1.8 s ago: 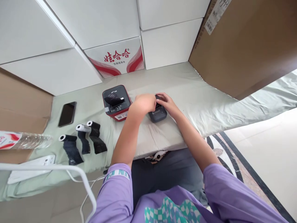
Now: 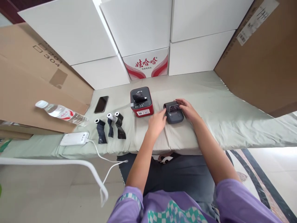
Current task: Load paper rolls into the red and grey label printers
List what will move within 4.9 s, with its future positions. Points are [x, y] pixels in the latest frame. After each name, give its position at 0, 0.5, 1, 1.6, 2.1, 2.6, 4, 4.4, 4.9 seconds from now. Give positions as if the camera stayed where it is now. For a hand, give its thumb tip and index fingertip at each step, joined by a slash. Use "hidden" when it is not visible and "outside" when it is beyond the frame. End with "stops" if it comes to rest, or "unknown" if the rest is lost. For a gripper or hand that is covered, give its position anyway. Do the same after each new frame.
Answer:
left hand: [165, 116]/[166, 109] [133, 106]/[129, 104] [133, 106]/[131, 103] [132, 105]/[131, 103] [133, 104]/[135, 100] [134, 105]/[137, 101] [131, 105]/[132, 108] stops
right hand: [178, 107]/[176, 100] [178, 107]/[176, 100] [178, 106]/[177, 100] [178, 103]/[176, 102] [141, 111]/[149, 94] [142, 113]/[151, 96] [143, 113]/[152, 97] [146, 108]/[150, 97] [148, 97]/[145, 98]

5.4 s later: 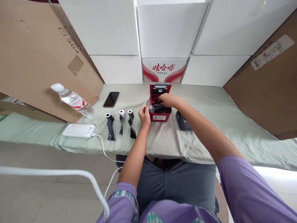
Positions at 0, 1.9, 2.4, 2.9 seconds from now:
red label printer: [160, 107] hidden hidden [160, 101]
black paper roll with short tail: [160, 105] [136, 119] [141, 121] [141, 121]
black paper roll with glossy tail: [131, 115] [131, 115] [127, 110] [137, 101]
right hand: [163, 103]/[159, 103] [138, 114]/[136, 113] [127, 112]/[124, 110] [139, 99]/[137, 99]

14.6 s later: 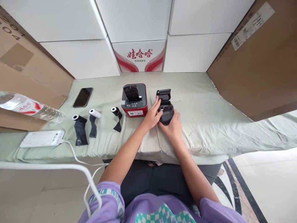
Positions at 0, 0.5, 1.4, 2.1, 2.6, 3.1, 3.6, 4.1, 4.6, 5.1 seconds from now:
thin black paper roll: [165, 107] [165, 107] [166, 105] [169, 105] [105, 99] [108, 112] [109, 119] stops
black paper roll with long tail: [79, 120] [79, 120] [79, 120] [79, 120] [79, 120] [79, 120] [79, 120] [78, 120] [69, 99] [146, 91]
left hand: [161, 111]/[162, 98] [161, 111]/[164, 102] [160, 105]/[164, 107] [164, 106]/[167, 103] [110, 103]/[105, 93] unknown
right hand: [159, 120]/[172, 109] [159, 121]/[172, 108] [160, 121]/[172, 108] [160, 121]/[172, 111] [160, 121]/[172, 109] [159, 121]/[173, 109] [160, 121]/[172, 108] [160, 121]/[172, 108] [160, 121]/[172, 108] [169, 99]/[165, 99]

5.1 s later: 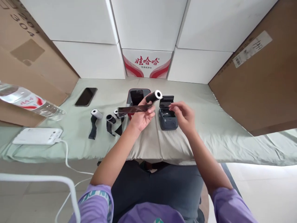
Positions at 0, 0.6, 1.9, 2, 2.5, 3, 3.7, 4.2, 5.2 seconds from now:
black paper roll with long tail: [153, 97] [170, 107] [171, 109] [170, 110] [168, 111] [167, 113] hidden hidden hidden
left hand: [153, 103]/[155, 97] [166, 114]/[165, 104] [170, 125]/[171, 125] [171, 126]/[171, 127] [170, 125]/[171, 125] [170, 125]/[172, 125] [166, 117]/[167, 111] [163, 115]/[161, 110] [124, 105]/[122, 100]
right hand: [175, 107]/[170, 107] [172, 109]/[171, 105] [172, 111]/[172, 108] [172, 112]/[172, 109] [171, 113]/[171, 109] [171, 114]/[170, 111] [175, 106]/[172, 101] [172, 116]/[167, 107] [174, 106]/[173, 103]

